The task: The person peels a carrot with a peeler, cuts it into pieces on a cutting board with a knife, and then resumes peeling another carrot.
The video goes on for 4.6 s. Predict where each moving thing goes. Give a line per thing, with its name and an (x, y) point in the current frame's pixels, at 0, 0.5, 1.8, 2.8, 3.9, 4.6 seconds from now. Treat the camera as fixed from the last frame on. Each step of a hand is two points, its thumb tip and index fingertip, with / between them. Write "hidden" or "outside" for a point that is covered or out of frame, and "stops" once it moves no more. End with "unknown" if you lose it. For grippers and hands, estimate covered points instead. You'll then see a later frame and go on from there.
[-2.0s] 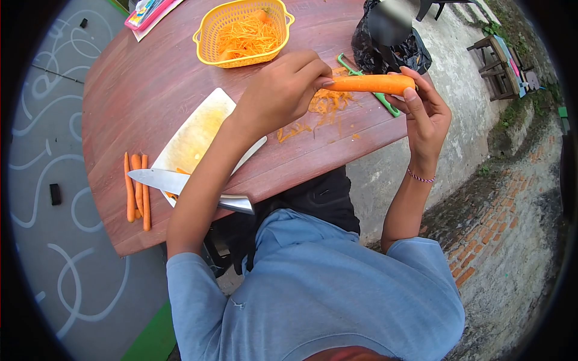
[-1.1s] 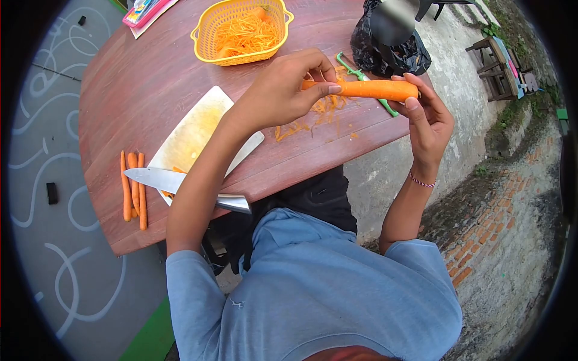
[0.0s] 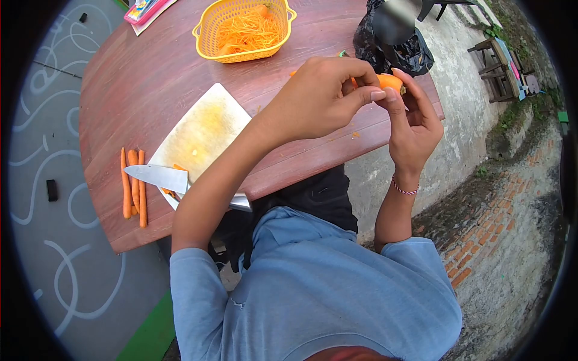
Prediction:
large peeled carrot: (354, 82) (368, 80) (411, 63) (245, 10) (249, 5) (249, 5)
green and white peeler: (374, 89) (374, 89) (374, 89) (374, 89) (438, 114) (403, 97)
left hand: (380, 96)/(370, 89) (338, 76)/(337, 63) (307, 79)/(307, 70) (285, 106)/(285, 94) (308, 87)/(309, 72) (351, 62)/(355, 53)
right hand: (385, 90)/(393, 68) (408, 90)/(412, 69) (470, 96)/(466, 80) outside (443, 136)/(445, 123) (412, 121)/(411, 108)

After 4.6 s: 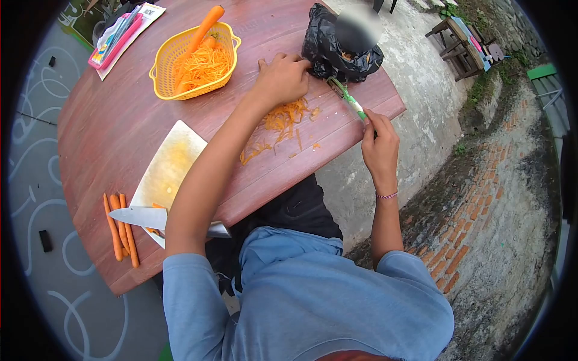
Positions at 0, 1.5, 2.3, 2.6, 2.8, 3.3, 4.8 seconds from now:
pile of carrot peels: (286, 116) (272, 110) (266, 121) (356, 9) (347, 42) (347, 42) hidden
left hand: (300, 76)/(303, 66) (234, 97)/(237, 106) (252, 114)/(251, 107) (242, 100)/(243, 92) (251, 114)/(249, 104) (245, 120)/(245, 109) (210, 163)/(208, 148)
right hand: (369, 121)/(366, 108) (291, 97)/(300, 76) (250, 121)/(265, 117) outside/(353, 10) (342, 8)/(338, 18) (356, 26)/(342, 15) (241, 153)/(229, 148)

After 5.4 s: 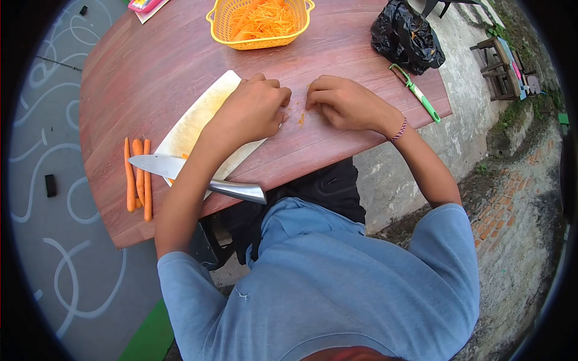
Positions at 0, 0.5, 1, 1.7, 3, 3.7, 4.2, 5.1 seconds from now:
left hand: (279, 116)/(280, 105) (309, 114)/(312, 109) (345, 97)/(349, 86) (343, 90)/(338, 86) (314, 103)/(336, 87) (283, 109)/(285, 98) (291, 116)/(290, 103) (291, 117)/(293, 98)
right hand: (326, 107)/(310, 104) (333, 121)/(327, 114) (368, 93)/(356, 86) (372, 81)/(353, 53) (328, 114)/(328, 105) (308, 127)/(307, 108) (349, 96)/(343, 89) (368, 99)/(363, 89)

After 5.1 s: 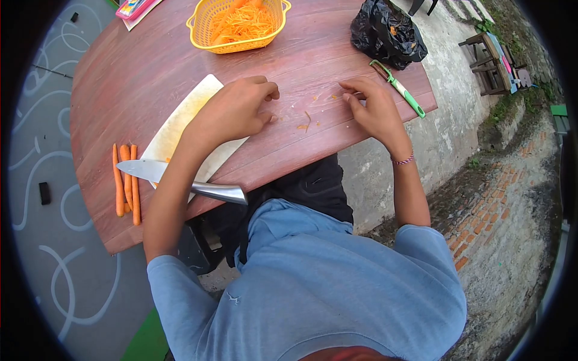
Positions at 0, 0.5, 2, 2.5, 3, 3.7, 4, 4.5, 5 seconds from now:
slender curved carrot: (118, 181) (118, 181) (108, 194) (117, 181) (98, 186) (124, 224) (127, 234) (104, 235) (96, 198)
short carrot chunk: (127, 208) (127, 208) hidden (115, 213) (116, 225) (131, 243) (131, 245) (129, 216) (130, 182)
left hand: (268, 117)/(270, 99) (272, 112)/(269, 97) (110, 217)/(101, 211) (121, 207)/(114, 203) (89, 205)/(91, 203) (106, 260)/(116, 241) (113, 276)/(118, 253) (65, 275)/(70, 244) (60, 235)/(71, 195)
right hand: (347, 96)/(342, 86) (311, 136)/(299, 132) (402, 14)/(398, 5) (414, 5)/outside (414, 52)/(415, 38) (396, 109)/(397, 95) (382, 110)/(380, 97) (157, 155)/(154, 142) (96, 191)/(100, 187)

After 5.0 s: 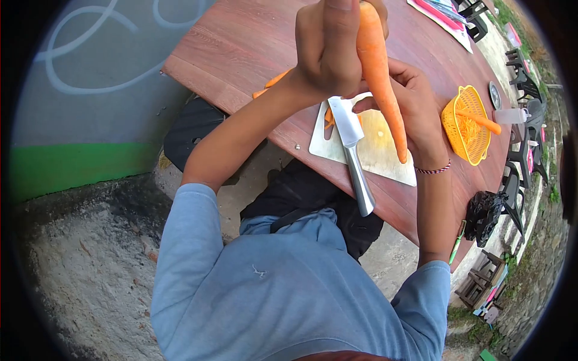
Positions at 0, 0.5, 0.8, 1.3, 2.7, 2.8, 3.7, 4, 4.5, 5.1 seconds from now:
slender curved carrot: (380, 81) (292, 21) (288, 28) (452, 127) (319, 112) (317, 112) (314, 107) (312, 96) (482, 120) (442, 209)
short carrot chunk: (316, 79) (363, 73) (364, 80) hidden hidden hidden hidden hidden hidden hidden
steel chef's knife: (350, 141) (350, 141) (350, 141) (350, 141) (351, 136) (357, 135) (382, 128) stops
left hand: outside/(367, 25) outside outside (456, 133)/(468, 111) (336, 128)/(329, 104) (335, 123)/(328, 104) (329, 126)/(329, 100) (334, 112)/(331, 85) (475, 134)/(482, 117) (440, 222)/(451, 211)
right hand: (366, 66)/(347, 59) (372, 79)/(370, 71) (397, 85)/(399, 77) (448, 198)/(442, 199) (346, 161)/(365, 147) (358, 160)/(372, 148) (389, 153)/(398, 140) (389, 156)/(399, 140) (452, 223)/(462, 218) (454, 251)/(458, 251)

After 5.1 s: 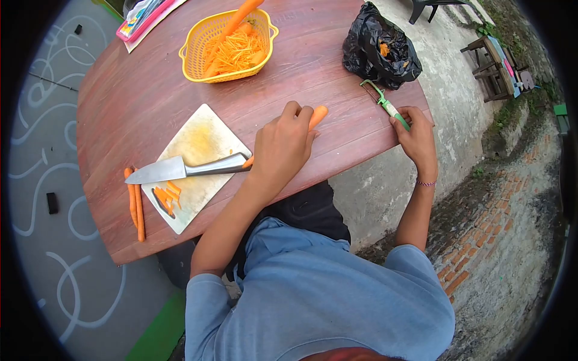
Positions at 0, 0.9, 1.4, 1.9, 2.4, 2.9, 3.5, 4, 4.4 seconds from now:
green and white peeler: (388, 106) (372, 119) (335, 145) (322, 148) (363, 117) (362, 119) (345, 128) (369, 115) (360, 122)
slender curved carrot: (298, 130) (329, 105) (318, 121) (313, 123) (309, 130) stops
left hand: (315, 138)/(310, 115) (326, 124)/(339, 99) (317, 159)/(315, 138) (302, 150)/(295, 147) stops
right hand: (395, 118)/(399, 111) (350, 134)/(343, 127) (338, 150)/(328, 146) (332, 159)/(334, 146) (367, 132)/(368, 118) (370, 132)/(372, 120) (355, 141)/(354, 128) (372, 131)/(374, 117) (362, 138)/(364, 125)

